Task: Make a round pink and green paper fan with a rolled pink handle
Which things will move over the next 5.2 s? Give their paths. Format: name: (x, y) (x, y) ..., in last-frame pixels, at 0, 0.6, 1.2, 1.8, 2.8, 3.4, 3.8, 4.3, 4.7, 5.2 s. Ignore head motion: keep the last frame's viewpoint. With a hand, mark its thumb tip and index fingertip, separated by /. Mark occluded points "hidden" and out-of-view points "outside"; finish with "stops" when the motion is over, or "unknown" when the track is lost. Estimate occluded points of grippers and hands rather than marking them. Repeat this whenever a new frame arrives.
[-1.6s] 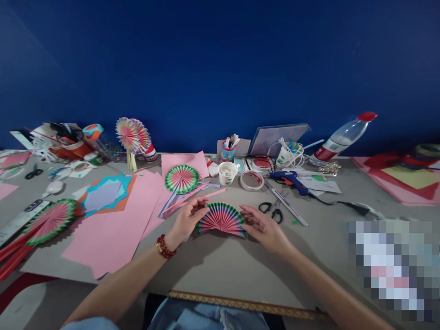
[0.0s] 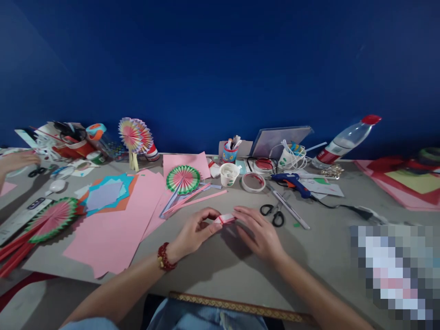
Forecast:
pink and green pleated paper fan: (225, 220) (218, 233) (222, 238) (220, 236) (222, 237) (229, 223) (225, 225) (217, 224) (217, 222) (220, 226)
left hand: (221, 223)/(222, 220) (223, 233)/(222, 228) (221, 244)/(225, 225) (219, 233)/(223, 218) (221, 234)/(217, 202) (224, 242)/(223, 213) (220, 234)/(225, 222) (217, 227)/(223, 223) (215, 222)/(222, 221) (218, 232)/(226, 221)
right hand: (240, 226)/(231, 215) (218, 248)/(219, 226) (229, 236)/(220, 229) (232, 239)/(220, 233) (224, 239)/(217, 224) (234, 217)/(232, 204) (231, 219)/(229, 214) (228, 224)/(226, 219) (240, 206)/(238, 205) (226, 234)/(221, 233)

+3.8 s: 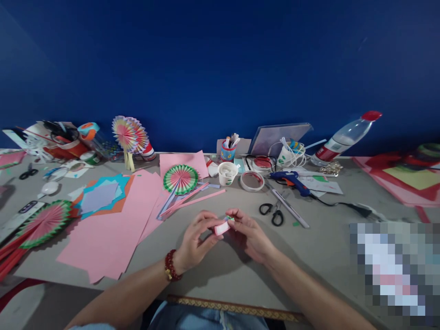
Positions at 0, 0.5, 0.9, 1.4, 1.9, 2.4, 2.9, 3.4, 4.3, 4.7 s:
pink and green pleated paper fan: (223, 226) (216, 226) (215, 223) (219, 228) (219, 232) stops
left hand: (218, 235)/(224, 223) (215, 229)/(222, 224) (213, 224)/(220, 222) (217, 234)/(225, 222) (214, 233)/(226, 224) (213, 233)/(225, 224) (214, 233)/(225, 225) (217, 236)/(226, 225) stops
right hand: (230, 221)/(228, 215) (227, 225)/(224, 220) (239, 207)/(237, 205) (225, 236)/(219, 235) (224, 237)/(221, 238) (225, 237)/(220, 238) (224, 236)/(222, 240) stops

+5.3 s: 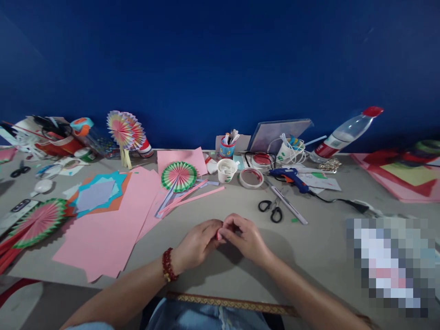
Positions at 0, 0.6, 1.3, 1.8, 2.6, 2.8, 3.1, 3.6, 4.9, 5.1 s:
pink and green pleated paper fan: (220, 236) (219, 230) (218, 223) (211, 211) (211, 201) (211, 203) stops
left hand: (223, 240)/(228, 238) (225, 236)/(227, 233) (225, 229)/(226, 226) (214, 215)/(219, 210) (211, 205)/(217, 200) (211, 207)/(218, 201) (210, 207)/(216, 199) (209, 208)/(217, 202) stops
right hand: (220, 228)/(225, 233) (219, 231)/(224, 229) (221, 220)/(223, 223) (215, 212)/(215, 215) (214, 202)/(215, 205) (213, 204)/(214, 206) (213, 205)/(213, 208) stops

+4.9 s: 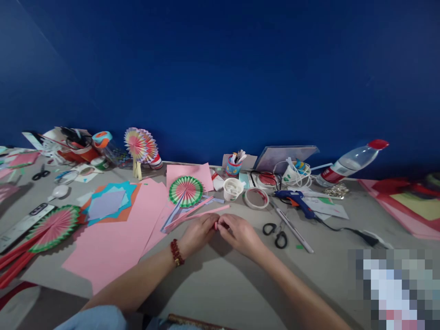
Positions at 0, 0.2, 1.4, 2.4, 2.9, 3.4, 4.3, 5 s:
pink and green pleated paper fan: (217, 225) (217, 225) (217, 225) (217, 222) (202, 207) (209, 217) (216, 232) (216, 238)
white tape backing strip: hidden hidden hidden (220, 220) (238, 212) (229, 210) stops
left hand: (214, 227)/(222, 224) (213, 227)/(222, 224) (215, 227)/(222, 225) (216, 227)/(221, 218) (201, 210)/(205, 203) (208, 223)/(214, 212) (213, 242)/(220, 226) (216, 225)/(222, 233)
right hand: (220, 226)/(221, 229) (221, 226)/(221, 230) (222, 229)/(222, 232) (221, 221)/(221, 227) (244, 211)/(246, 216) (239, 220)/(234, 212) (226, 219)/(220, 218) (222, 227)/(221, 222)

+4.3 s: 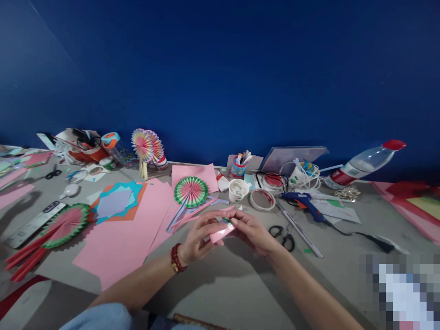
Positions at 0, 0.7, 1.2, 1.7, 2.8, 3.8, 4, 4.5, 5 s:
pink and green pleated paper fan: (222, 233) (222, 239) (220, 250) (223, 249) (214, 219) stops
rolled pink paper stick: (193, 214) (193, 214) (193, 214) (191, 215) (242, 231) (235, 234) (232, 234) stops
left hand: (219, 243)/(226, 227) (222, 226)/(227, 234) (223, 245)/(229, 253) (221, 244)/(227, 252) (215, 213)/(219, 214) (213, 211)/(218, 210) stops
right hand: (232, 220)/(226, 219) (228, 228)/(227, 224) (225, 238)/(222, 233) (194, 212)/(193, 215) (237, 222)/(238, 231) (232, 227)/(232, 235) (228, 227)/(230, 239) (226, 225)/(227, 236) (224, 224)/(226, 238)

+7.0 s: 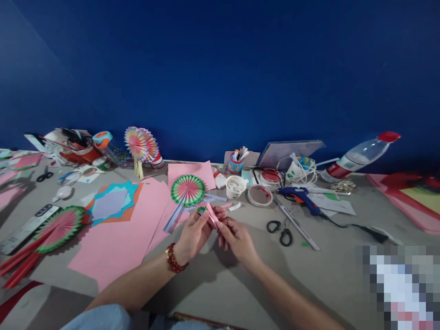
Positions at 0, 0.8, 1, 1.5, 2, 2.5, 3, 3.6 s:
rolled pink paper stick: (227, 234) (225, 237) (225, 237) (225, 239) (224, 240) (225, 240) (223, 242) (229, 235)
left hand: (209, 211)/(213, 208) (209, 212)/(213, 208) (211, 212)/(217, 209) (213, 212)/(216, 210) (208, 206)/(217, 210) (217, 218)/(217, 207) (207, 214)/(218, 213) (212, 209)/(218, 203)
right hand: (218, 222)/(221, 235) (217, 223)/(217, 234) (218, 223)/(216, 232) (216, 226)/(218, 239) (216, 227)/(218, 239) (216, 227)/(218, 238) (217, 234)/(218, 245) (221, 224)/(222, 231)

